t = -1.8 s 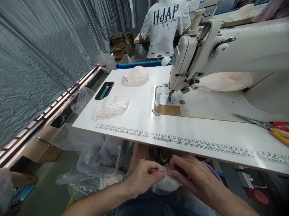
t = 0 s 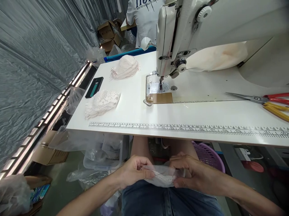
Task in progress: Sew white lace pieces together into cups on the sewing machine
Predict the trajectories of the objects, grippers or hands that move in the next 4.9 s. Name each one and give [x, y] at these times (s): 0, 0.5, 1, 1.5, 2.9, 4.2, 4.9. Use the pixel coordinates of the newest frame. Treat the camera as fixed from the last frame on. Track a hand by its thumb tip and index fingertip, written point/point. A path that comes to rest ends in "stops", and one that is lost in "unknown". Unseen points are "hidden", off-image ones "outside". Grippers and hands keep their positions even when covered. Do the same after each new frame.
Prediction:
white lace cup piece: [161, 176] [158, 178] [165, 186] [165, 187] [164, 188] [167, 181] [168, 185]
white lace cup piece: [163, 177] [161, 179] [168, 187] [168, 188] [166, 187] [169, 181] [171, 183]
left hand: [159, 176]/[154, 175] [156, 174]/[155, 176] [154, 181]/[161, 177] [155, 180]/[159, 179] [160, 180]/[165, 177] [171, 189]/[169, 181] [164, 182]/[165, 179]
right hand: [171, 183]/[172, 181] [171, 192]/[177, 188] [179, 194]/[183, 203] [176, 190]/[183, 200] [176, 191]/[178, 198] [170, 185]/[175, 191] [188, 194]/[187, 196]

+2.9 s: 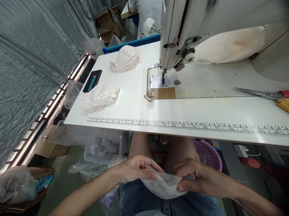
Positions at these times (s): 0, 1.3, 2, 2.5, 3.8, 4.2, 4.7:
white lace cup piece: [163, 185] [166, 178] [167, 182] [166, 182] [161, 183] [161, 182] [171, 178]
white lace cup piece: [165, 186] [166, 179] [168, 183] [167, 183] [163, 184] [163, 183] [175, 177]
left hand: [159, 178]/[164, 174] [170, 186]/[168, 178] [163, 180]/[164, 176] [164, 179]/[164, 177] [163, 178]/[163, 177] [162, 175]/[163, 177] [163, 183]/[163, 171]
right hand: [175, 190]/[177, 196] [170, 183]/[174, 187] [188, 192]/[186, 193] [186, 188]/[180, 187] [168, 177]/[168, 182] [168, 177]/[170, 184] [177, 161]/[178, 173]

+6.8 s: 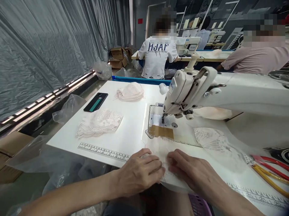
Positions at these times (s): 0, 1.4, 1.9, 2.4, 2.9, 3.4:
white lace cup piece: [165, 159] [172, 160] [172, 159] [175, 158] [169, 154] [169, 153]
left hand: [159, 173]/[162, 171] [161, 174]/[161, 173] [160, 175]/[161, 173] [164, 173]/[167, 168] [155, 167]/[156, 170] [160, 170]/[163, 169]
right hand: [173, 162]/[174, 167] [177, 192]/[162, 179] outside/[197, 207] unknown

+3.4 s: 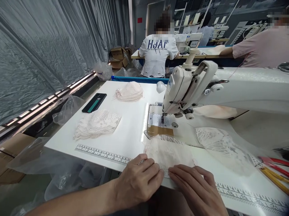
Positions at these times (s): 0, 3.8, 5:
white lace cup piece: [168, 155] [160, 117] [161, 117]
left hand: [158, 173]/[161, 172] [163, 130]/[160, 124] [153, 126]/[152, 130]
right hand: [187, 187]/[169, 176] [175, 127]/[168, 123] [173, 131]/[167, 126]

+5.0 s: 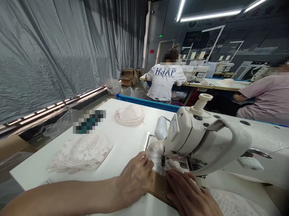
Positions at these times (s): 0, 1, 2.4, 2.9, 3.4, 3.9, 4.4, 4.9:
white lace cup piece: [160, 157] outside hidden hidden outside outside hidden hidden
white lace cup piece: [235, 204] [235, 204] [227, 208] outside outside outside outside outside
left hand: [149, 168]/[147, 174] outside unknown
right hand: [173, 191]/[167, 174] outside outside outside unknown

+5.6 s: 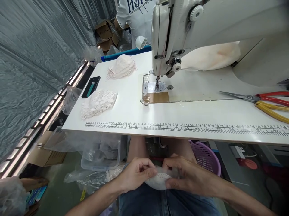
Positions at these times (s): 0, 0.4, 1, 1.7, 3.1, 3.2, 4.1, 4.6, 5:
white lace cup piece: [161, 179] [160, 180] [164, 178] [166, 177] [162, 178] [163, 179] [165, 178] [164, 181] [167, 181]
left hand: [162, 173]/[157, 177] [162, 176]/[161, 178] [160, 179]/[158, 176] [160, 177]/[157, 174] [159, 181]/[158, 176] [162, 187]/[161, 178] [161, 180]/[161, 179] [159, 181]/[159, 179] [159, 184]/[156, 180]
right hand: [165, 184]/[166, 178] [167, 180]/[169, 183] [170, 182]/[173, 183] [164, 178]/[172, 183] [167, 180]/[171, 184] [167, 179]/[168, 181] [167, 183]/[170, 185] [170, 186]/[176, 191] [174, 189]/[178, 192]

